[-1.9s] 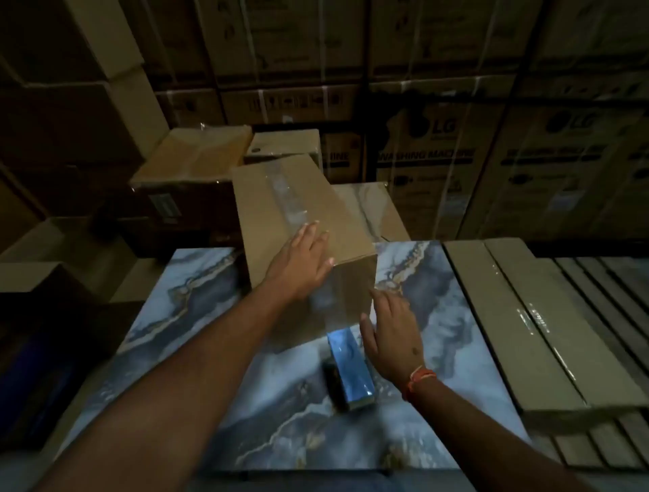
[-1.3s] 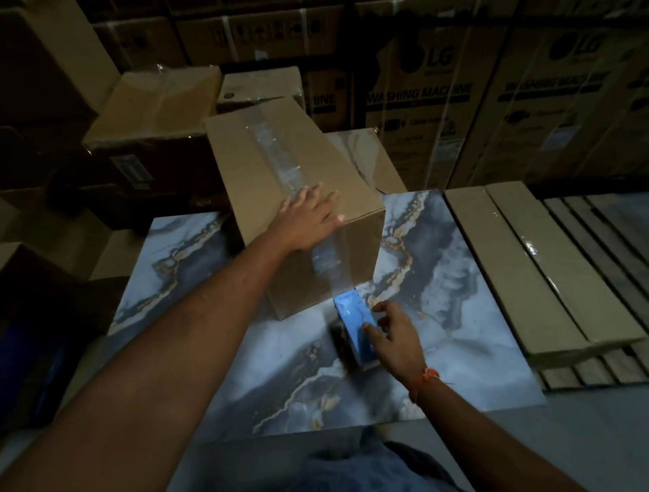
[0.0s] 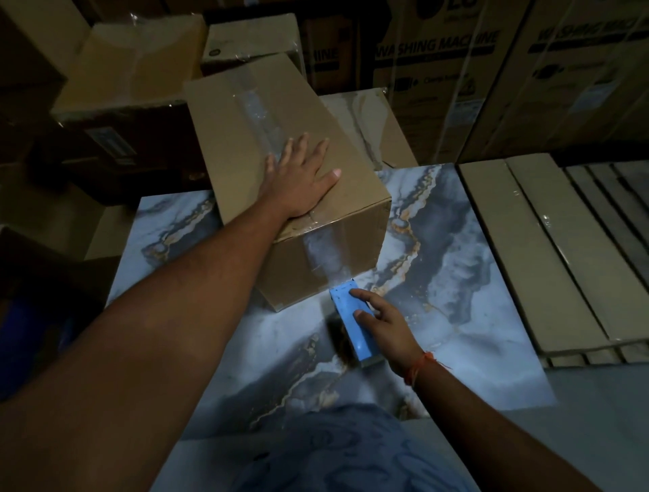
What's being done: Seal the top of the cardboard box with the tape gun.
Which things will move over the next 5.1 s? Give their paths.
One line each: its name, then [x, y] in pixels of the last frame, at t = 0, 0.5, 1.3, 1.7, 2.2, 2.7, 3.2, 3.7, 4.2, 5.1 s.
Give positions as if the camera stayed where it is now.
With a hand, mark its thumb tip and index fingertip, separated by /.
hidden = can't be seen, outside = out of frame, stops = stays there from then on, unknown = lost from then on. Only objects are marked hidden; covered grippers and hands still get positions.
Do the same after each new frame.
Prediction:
blue tape gun: [354, 324] [357, 334] [352, 326] [351, 324] [356, 352] [394, 323] [417, 319] [415, 328] stops
left hand: [336, 170]/[324, 139] [337, 170]/[325, 139] [336, 169]/[322, 138] [336, 169]/[322, 138] [336, 169]/[322, 137] [337, 169]/[323, 137] [336, 169]/[322, 139] [336, 171]/[323, 139] [335, 170]/[323, 140] [334, 185]/[328, 151]
right hand: [356, 311]/[350, 294] [363, 326]/[359, 307] [357, 317]/[353, 299] [355, 314]/[351, 296] [366, 337]/[357, 330] [379, 340]/[380, 313] [390, 344]/[402, 309] [339, 271]/[325, 262] [338, 262]/[324, 262] [311, 263]/[349, 242]

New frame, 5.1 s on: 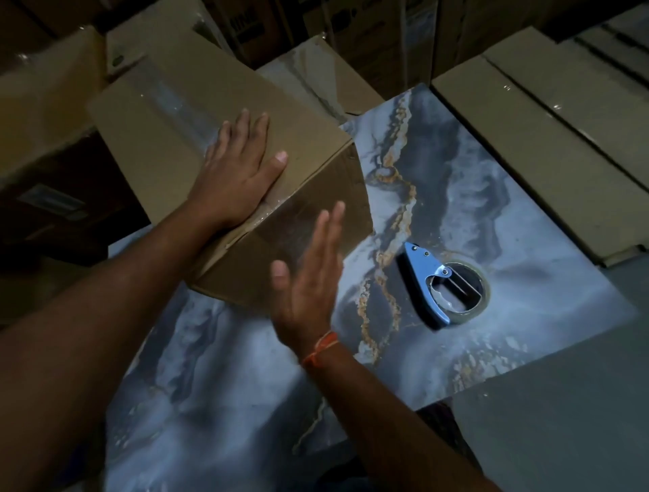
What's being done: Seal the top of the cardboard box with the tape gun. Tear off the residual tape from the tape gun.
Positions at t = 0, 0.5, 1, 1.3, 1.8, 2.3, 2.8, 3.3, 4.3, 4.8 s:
blue tape gun: [446, 286] [446, 286] [446, 286] [446, 286] [446, 286] [446, 286] [446, 286] [446, 286] [443, 262] [454, 236]
left hand: [280, 152]/[262, 114] [280, 152]/[263, 114] [224, 196]/[235, 156] [205, 147]/[197, 117] [189, 155]/[180, 129] [222, 160]/[208, 127] [280, 217]/[267, 161] [275, 251]/[259, 191] [444, 276]/[441, 254] [438, 251]/[440, 227]
right hand: [281, 256]/[322, 214] [307, 266]/[341, 256] [238, 246]/[250, 209] [243, 248]/[250, 209] [207, 189]/[205, 149] [272, 273]/[297, 216] [284, 329]/[317, 263] [356, 312]/[357, 282] [467, 304]/[461, 279] [497, 287]/[468, 245]

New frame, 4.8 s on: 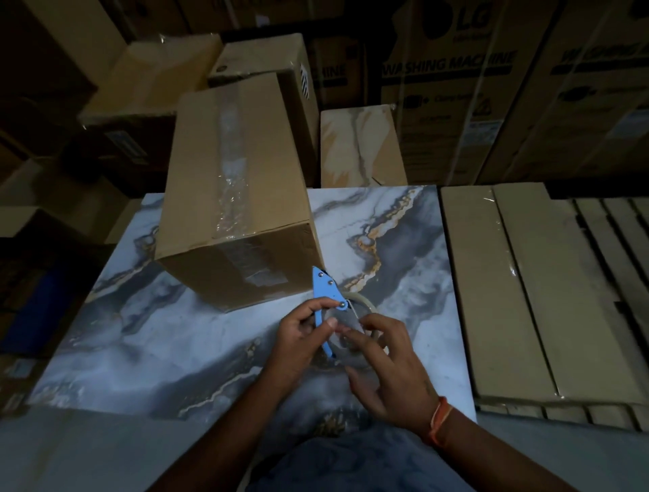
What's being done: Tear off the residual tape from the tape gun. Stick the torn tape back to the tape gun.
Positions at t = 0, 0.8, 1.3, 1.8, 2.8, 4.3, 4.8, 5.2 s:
blue tape gun: [337, 314] [330, 317] [329, 322] [333, 335] [346, 334] [386, 345] [372, 350] [369, 351]
left hand: [334, 320]/[339, 304] [328, 330]/[336, 318] [331, 345]/[343, 336] [334, 370]/[347, 359] [340, 372]/[356, 364] [384, 370]/[393, 348] [379, 355]/[374, 326] [376, 332]/[373, 324]
right hand: [350, 365]/[348, 326] [356, 272]/[335, 289] [355, 299]/[343, 310] [369, 317]/[354, 326] [387, 317]/[375, 317] [435, 291]/[421, 291] [405, 318]/[399, 307] [391, 330]/[389, 319]

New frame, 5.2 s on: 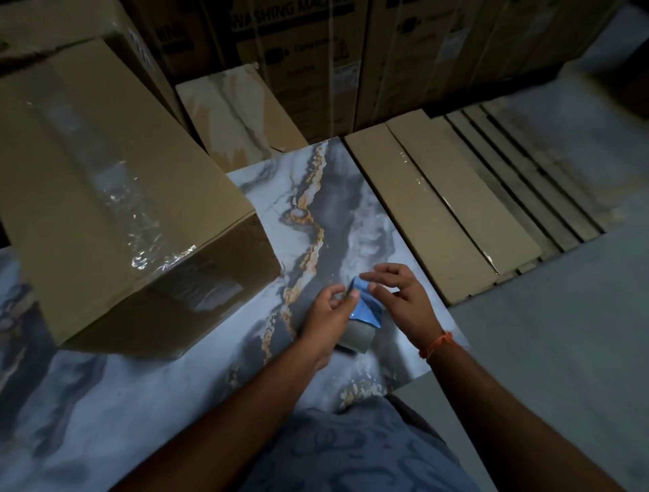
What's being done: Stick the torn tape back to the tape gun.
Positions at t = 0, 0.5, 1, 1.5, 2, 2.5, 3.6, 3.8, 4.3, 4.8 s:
left hand: [358, 295]/[349, 289] [358, 284]/[361, 269] [352, 279]/[355, 278] [352, 281]/[353, 274] [358, 280]/[360, 281] [357, 284]/[358, 286] [360, 297]/[351, 293] [360, 299]/[352, 292] [364, 298]/[356, 293] [356, 299]/[356, 293]
right hand: [372, 286]/[365, 278] [371, 284]/[364, 269] [376, 280]/[376, 273] [378, 285]/[376, 285] [375, 288]/[378, 274] [381, 285]/[377, 292] [376, 296]/[374, 310] [376, 300]/[377, 315] [380, 291]/[391, 301] [371, 302]/[379, 300]

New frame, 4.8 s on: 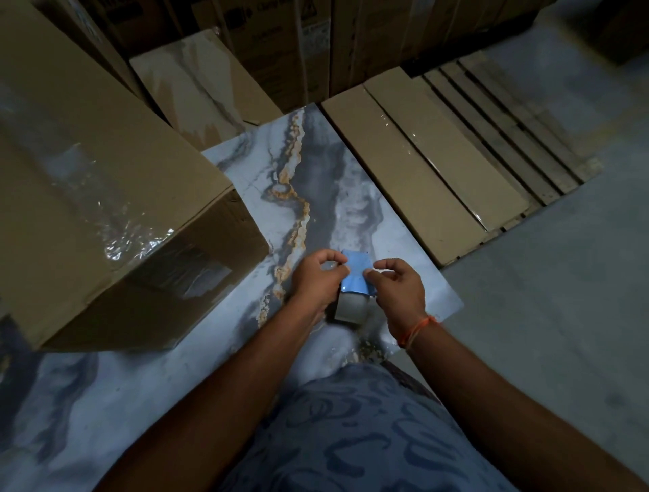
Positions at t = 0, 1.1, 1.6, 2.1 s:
blue tape gun: [354, 286] [346, 279] [334, 255] [333, 273]
left hand: [348, 270]/[349, 264] [338, 268]/[343, 264] [337, 274]/[345, 262] [351, 289]/[340, 278]
right hand: [364, 271]/[371, 269] [362, 274]/[356, 269] [366, 279]/[365, 265] [374, 288]/[368, 276]

